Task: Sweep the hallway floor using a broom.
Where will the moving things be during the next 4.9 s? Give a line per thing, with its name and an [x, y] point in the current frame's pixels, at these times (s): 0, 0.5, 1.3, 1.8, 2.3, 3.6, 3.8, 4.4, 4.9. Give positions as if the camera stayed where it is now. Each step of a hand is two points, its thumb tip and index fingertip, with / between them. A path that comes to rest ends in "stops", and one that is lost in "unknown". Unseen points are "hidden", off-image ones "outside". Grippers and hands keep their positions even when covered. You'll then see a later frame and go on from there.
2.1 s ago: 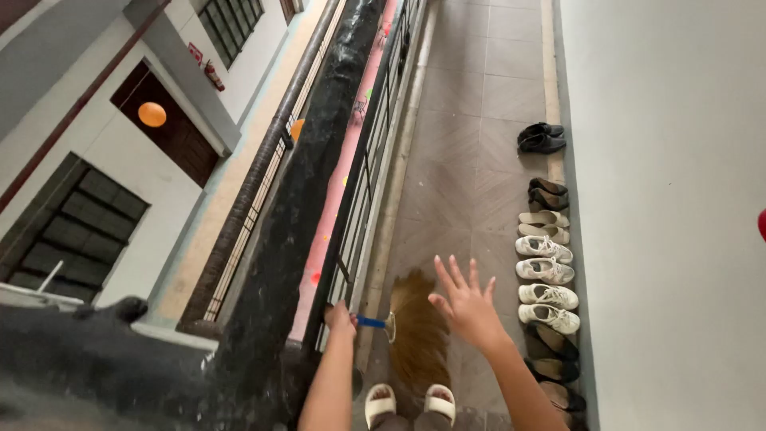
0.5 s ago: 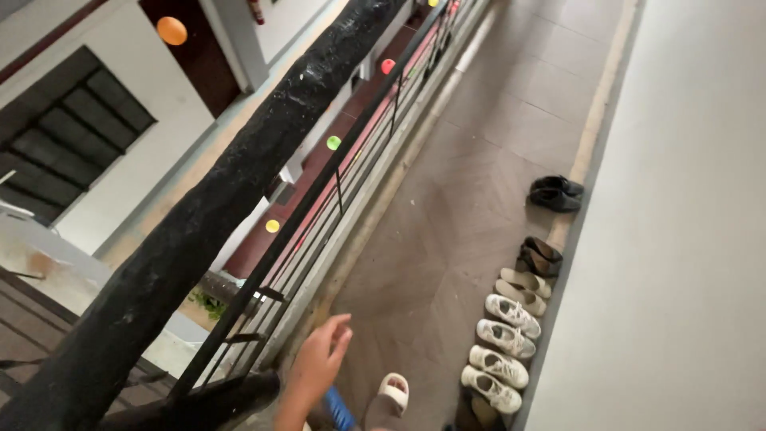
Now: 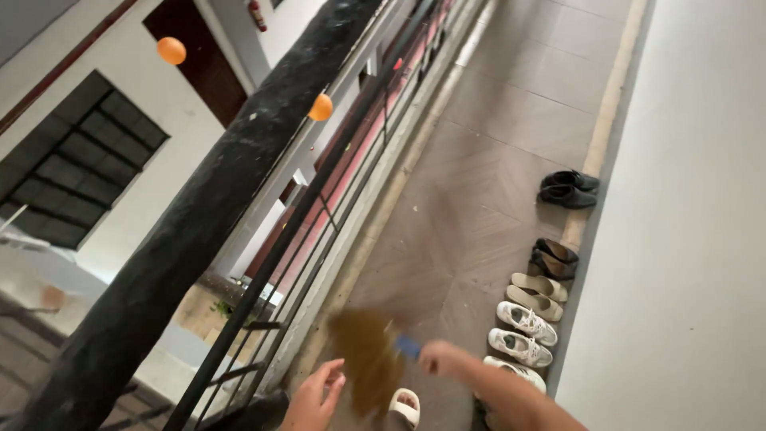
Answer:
grass broom with blue handle: [385, 347] [418, 195] [397, 253] [498, 91] [488, 104] [475, 78] [447, 136] [514, 83] [539, 165]
left hand: [342, 377]/[341, 360] [348, 281]/[352, 269] [385, 135]/[388, 135] [415, 104]/[417, 101] [451, 91]/[450, 90] [480, 57]/[483, 35] [490, 46]/[493, 23] [424, 72]/[427, 50] [450, 29]/[453, 12]
right hand: [422, 369]/[419, 365] [439, 301]/[439, 286] [389, 264]/[388, 270] [455, 177]/[467, 164] [480, 148]/[480, 144] [485, 155]/[483, 142] [470, 171]/[466, 162] [512, 154]/[513, 143] [503, 192]/[501, 189]

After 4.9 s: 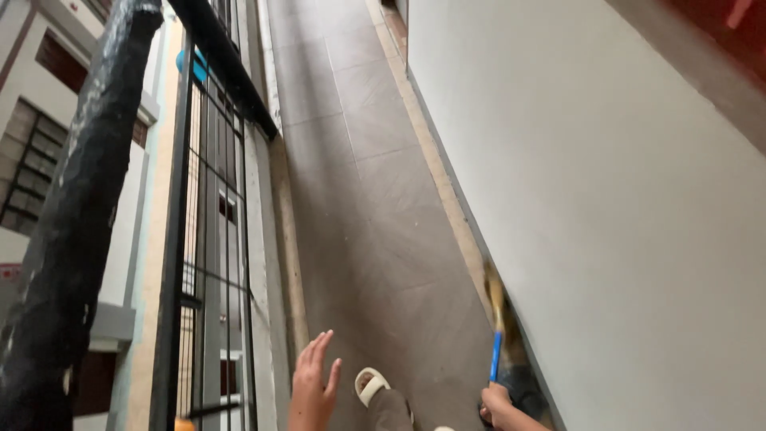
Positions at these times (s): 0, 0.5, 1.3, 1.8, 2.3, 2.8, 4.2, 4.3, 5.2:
grass broom with blue handle: [499, 326] [413, 220] [370, 280] [346, 192] [423, 230] [354, 205] [445, 227] [430, 223] [435, 186]
left hand: [337, 359]/[327, 332] [323, 308]/[321, 289] [315, 274]/[311, 259] [307, 273]/[302, 255] [294, 273]/[293, 255] [314, 244]/[316, 231] [346, 167]/[340, 135] [348, 171]/[342, 139] [339, 163]/[329, 138]
right hand: [484, 387]/[480, 379] [420, 274]/[419, 272] [398, 300]/[398, 302] [393, 278]/[384, 257] [432, 256]/[432, 258] [391, 291]/[389, 275] [438, 265]/[440, 262] [425, 258]/[427, 256] [425, 225]/[427, 222]

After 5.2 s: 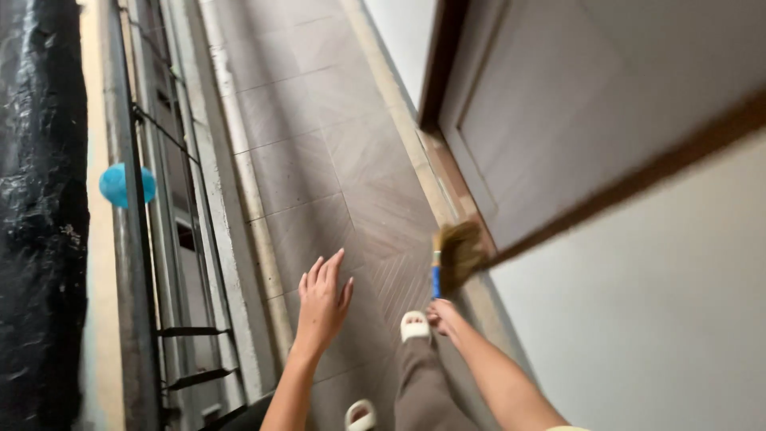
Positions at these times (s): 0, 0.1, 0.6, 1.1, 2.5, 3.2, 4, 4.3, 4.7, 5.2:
grass broom with blue handle: [440, 260] [416, 250] [467, 202] [399, 210] [359, 242] [354, 139] [393, 158] [374, 115] [421, 138] [366, 84]
left hand: [351, 282]/[339, 251] [352, 284]/[342, 256] [345, 270]/[344, 261] [339, 273]/[338, 265] [334, 174]/[334, 168] [291, 140]/[291, 131] [298, 83]/[299, 77] [302, 74]/[305, 67] [302, 59]/[306, 53] [299, 63]/[303, 58]
right hand: [431, 304]/[433, 300] [421, 290]/[422, 286] [464, 293]/[471, 278] [425, 264]/[423, 258] [402, 271]/[395, 258] [414, 197]/[401, 184] [399, 195]/[399, 191] [403, 163]/[406, 152] [409, 178]/[410, 173] [389, 123]/[388, 119]

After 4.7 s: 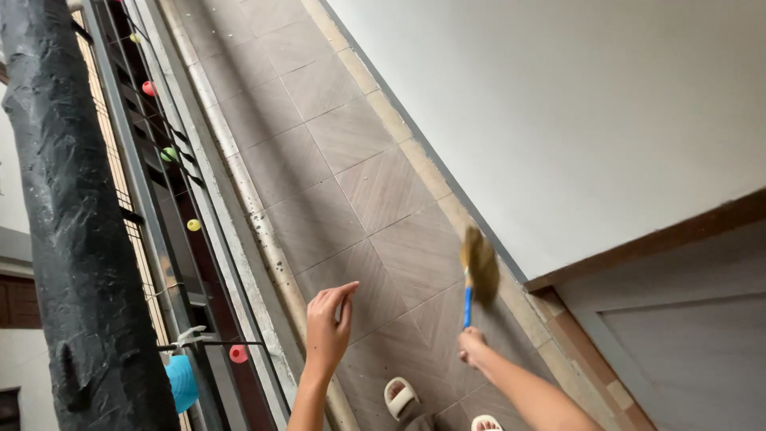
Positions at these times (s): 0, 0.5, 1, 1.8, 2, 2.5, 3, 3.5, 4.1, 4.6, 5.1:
grass broom with blue handle: [472, 279] [403, 208] [483, 250] [346, 269] [359, 304] [364, 172] [370, 262] [344, 166] [401, 148] [349, 235] [422, 147]
left hand: [349, 296]/[354, 284] [343, 301]/[348, 289] [346, 297]/[351, 284] [370, 289]/[370, 275] [365, 303]/[364, 289] [336, 292]/[336, 276] [338, 212]/[336, 190] [337, 200]/[336, 182] [329, 200]/[331, 186] [342, 161]/[346, 147] [332, 157]/[340, 145]
right hand: [460, 337]/[460, 330] [436, 271]/[432, 258] [468, 285]/[469, 282] [409, 359]/[404, 349] [408, 333]/[407, 332] [414, 255]/[411, 252] [407, 272]/[408, 266] [389, 253]/[388, 249] [414, 214]/[414, 215] [420, 277]/[417, 274] [440, 208]/[438, 206]

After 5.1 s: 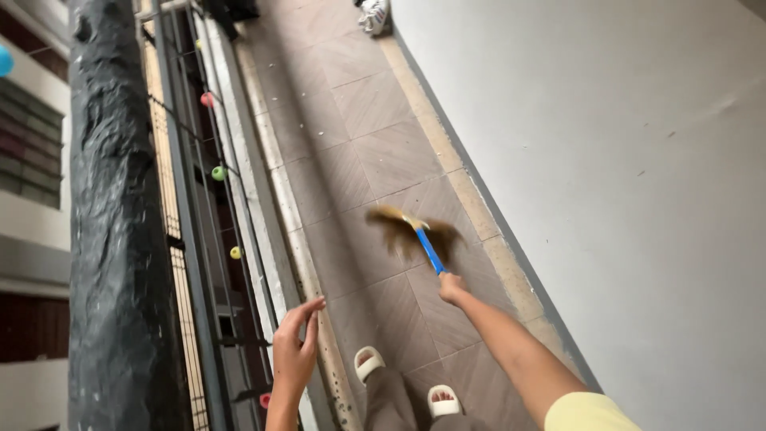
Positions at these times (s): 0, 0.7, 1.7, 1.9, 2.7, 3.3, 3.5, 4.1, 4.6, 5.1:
grass broom with blue handle: [418, 227] [468, 266] [464, 115] [444, 118] [446, 84] [367, 33] [359, 89] [385, 56] [323, 64] [352, 75]
left hand: [315, 314]/[321, 299] [322, 224]/[332, 214] [318, 112]/[323, 103] [312, 105]/[315, 97] [334, 53]/[336, 44] [366, 26]/[363, 19] [362, 29]/[359, 22] [337, 35]/[332, 30] outside outside
right hand: [445, 286]/[442, 283] [463, 324]/[462, 320] [473, 176]/[471, 170] [448, 166]/[447, 163] [451, 120]/[450, 117] [423, 83]/[417, 83] [425, 106]/[418, 111] [409, 70]/[409, 69] [382, 81]/[379, 82] [370, 78]/[370, 78]

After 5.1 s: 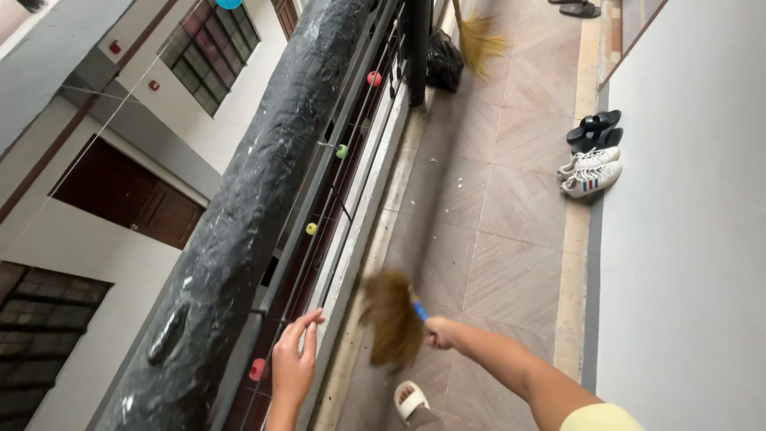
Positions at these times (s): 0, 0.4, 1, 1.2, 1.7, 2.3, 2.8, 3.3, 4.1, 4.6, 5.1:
grass broom with blue handle: [407, 308] [412, 199] [377, 224] [407, 179] [366, 191] [443, 122] [481, 225] [456, 172] [507, 155] [479, 107] [472, 165]
left hand: [312, 323]/[319, 308] [328, 250]/[333, 240] [333, 167]/[337, 159] [332, 158]/[338, 152] [355, 126]/[361, 122] [368, 115]/[376, 114] [406, 107]/[415, 107] [402, 108]/[411, 109] [477, 56]/[481, 54] [487, 59]/[490, 57] [462, 48]/[466, 46]
right hand: [422, 331]/[422, 329] [424, 293]/[424, 290] [413, 239]/[411, 234] [419, 217]/[419, 217] [402, 256]/[400, 253] [445, 207]/[448, 195] [440, 273]/[442, 270] [440, 201]/[443, 200] [494, 185]/[496, 182] [483, 186]/[480, 183] [482, 185]/[484, 184]

